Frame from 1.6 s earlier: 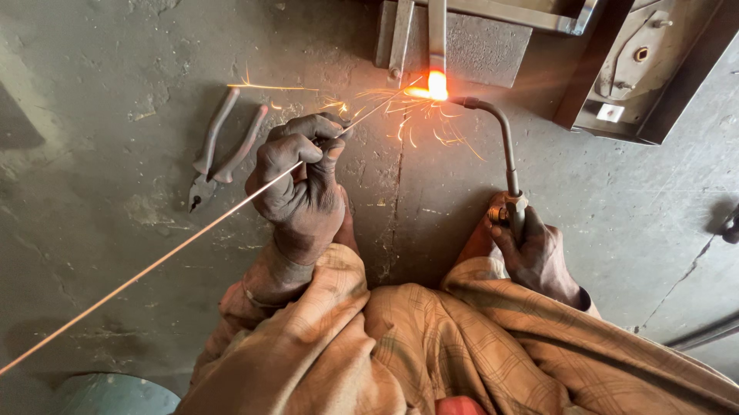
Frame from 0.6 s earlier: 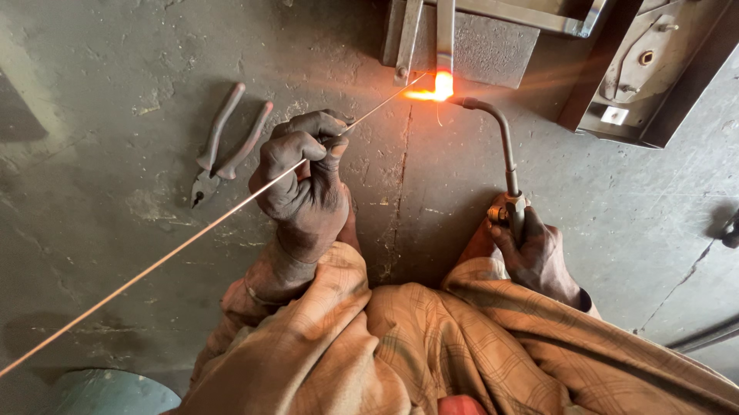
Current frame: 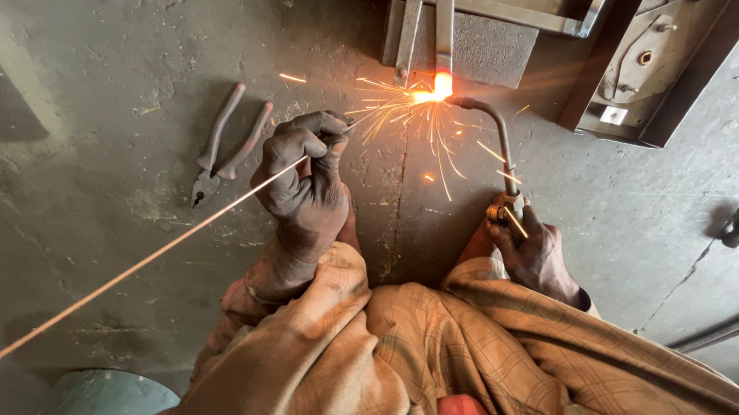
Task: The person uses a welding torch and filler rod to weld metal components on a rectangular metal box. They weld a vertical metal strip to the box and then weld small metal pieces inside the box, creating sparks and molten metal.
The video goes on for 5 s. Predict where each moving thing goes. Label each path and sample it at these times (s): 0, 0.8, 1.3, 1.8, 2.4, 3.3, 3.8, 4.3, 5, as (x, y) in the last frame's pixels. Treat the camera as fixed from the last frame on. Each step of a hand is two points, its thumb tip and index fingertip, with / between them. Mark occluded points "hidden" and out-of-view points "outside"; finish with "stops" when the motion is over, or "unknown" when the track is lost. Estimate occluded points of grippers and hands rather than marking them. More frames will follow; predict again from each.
gas welding torch: (512, 184) (553, 188) (533, 187) (526, 185) (526, 184) (524, 184) (551, 186) (510, 189) (467, 179)
thin copper-colored filler rod: (210, 220) (241, 139) (255, 163) (256, 162) (255, 154) (249, 160) (236, 144) (198, 215) (249, 247)
left hand: (342, 140)/(320, 147) (398, 96)/(383, 104) (404, 105)/(382, 110) (410, 105)/(386, 112) (414, 100)/(389, 110) (421, 104)/(397, 108) (405, 82)/(390, 88) (328, 126)/(301, 136) (343, 146)/(334, 160)
right hand: (493, 229)/(502, 211) (521, 228)/(532, 216) (508, 229)/(521, 217) (503, 228)/(520, 231) (503, 226)/(521, 235) (500, 225)/(518, 230) (519, 222)/(528, 214) (491, 234)/(501, 219) (465, 227)/(480, 220)

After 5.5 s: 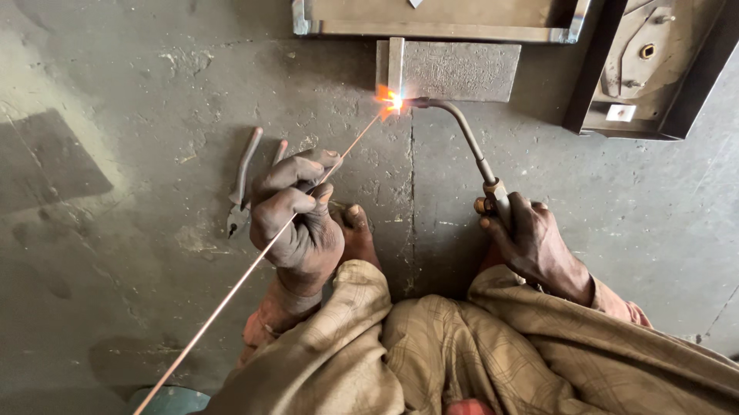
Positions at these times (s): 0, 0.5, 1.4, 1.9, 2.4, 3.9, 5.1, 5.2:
thin copper-colored filler rod: (263, 254) (266, 254) (268, 253) (274, 263) (280, 261) (308, 260) (317, 260) (317, 261)
left hand: (330, 187)/(307, 193) (333, 182)/(305, 197) (333, 187)/(307, 196) (344, 187)/(315, 201) (350, 184)/(325, 199) (373, 177)/(347, 202) (386, 176)/(356, 193) (387, 176)/(357, 193)

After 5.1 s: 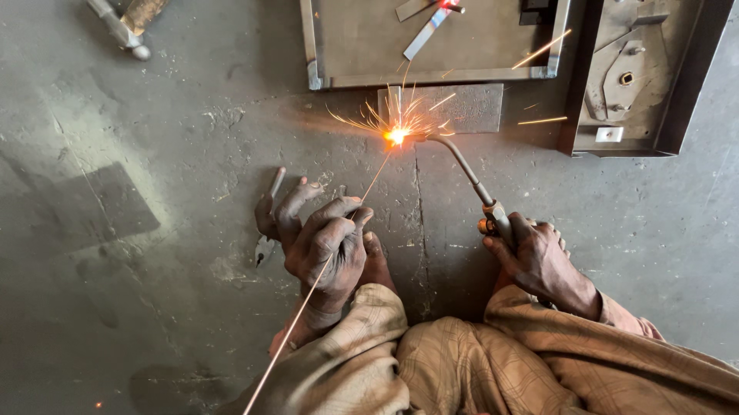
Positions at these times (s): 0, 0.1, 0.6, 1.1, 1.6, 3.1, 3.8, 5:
gas welding torch: (485, 195) (485, 195) (487, 194) (490, 195) (497, 191) (514, 182) (507, 183) (514, 172)
thin copper-colored filler rod: (316, 282) (317, 283) (299, 279) (296, 276) (286, 280) (261, 289) (264, 293) (290, 274)
left hand: (375, 210)/(350, 225) (376, 210)/(351, 225) (352, 206)/(332, 224) (352, 205)/(328, 220) (343, 207)/(322, 217) (331, 207)/(310, 220) (338, 210)/(325, 220) (345, 205)/(336, 214)
right hand: (489, 243)/(507, 232) (489, 242)/(506, 233) (491, 242)/(509, 234) (495, 241)/(511, 232) (500, 238)/(516, 230) (514, 229)/(526, 220) (510, 231)/(522, 221) (515, 222)/(521, 208)

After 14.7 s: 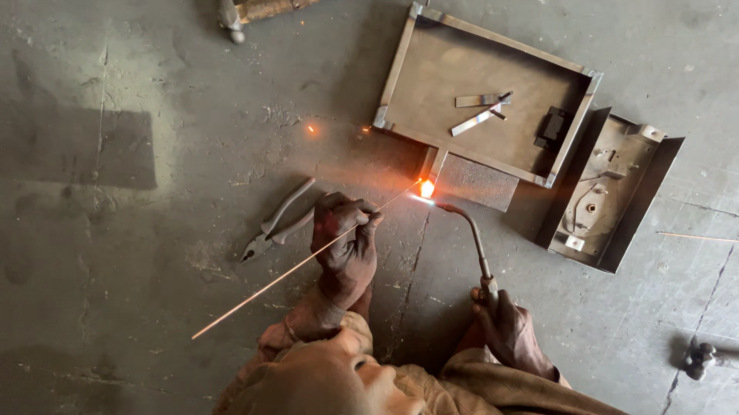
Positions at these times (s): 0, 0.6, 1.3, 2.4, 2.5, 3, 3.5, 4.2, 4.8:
gas welding torch: (485, 267) (482, 267) (480, 265) (480, 264) (480, 264) (479, 264) (505, 262) (529, 272) (461, 270)
thin copper-colored filler rod: (307, 261) (301, 263) (302, 259) (301, 261) (302, 260) (295, 250) (295, 192) (387, 166) (454, 235)
left hand: (383, 210)/(365, 213) (385, 213)/(367, 214) (382, 212)/(368, 213) (384, 212)/(368, 215) (382, 212)/(367, 213) (364, 208)/(355, 208) (344, 188)/(332, 194) (414, 220)/(418, 226) (464, 277)/(467, 274)
right hand: (478, 306)/(486, 301) (475, 304)/(488, 306) (473, 303)/(487, 305) (472, 302)/(485, 304) (471, 301)/(486, 304) (472, 301)/(487, 305) (488, 299)/(495, 284) (501, 306)/(512, 291) (593, 222)/(600, 227)

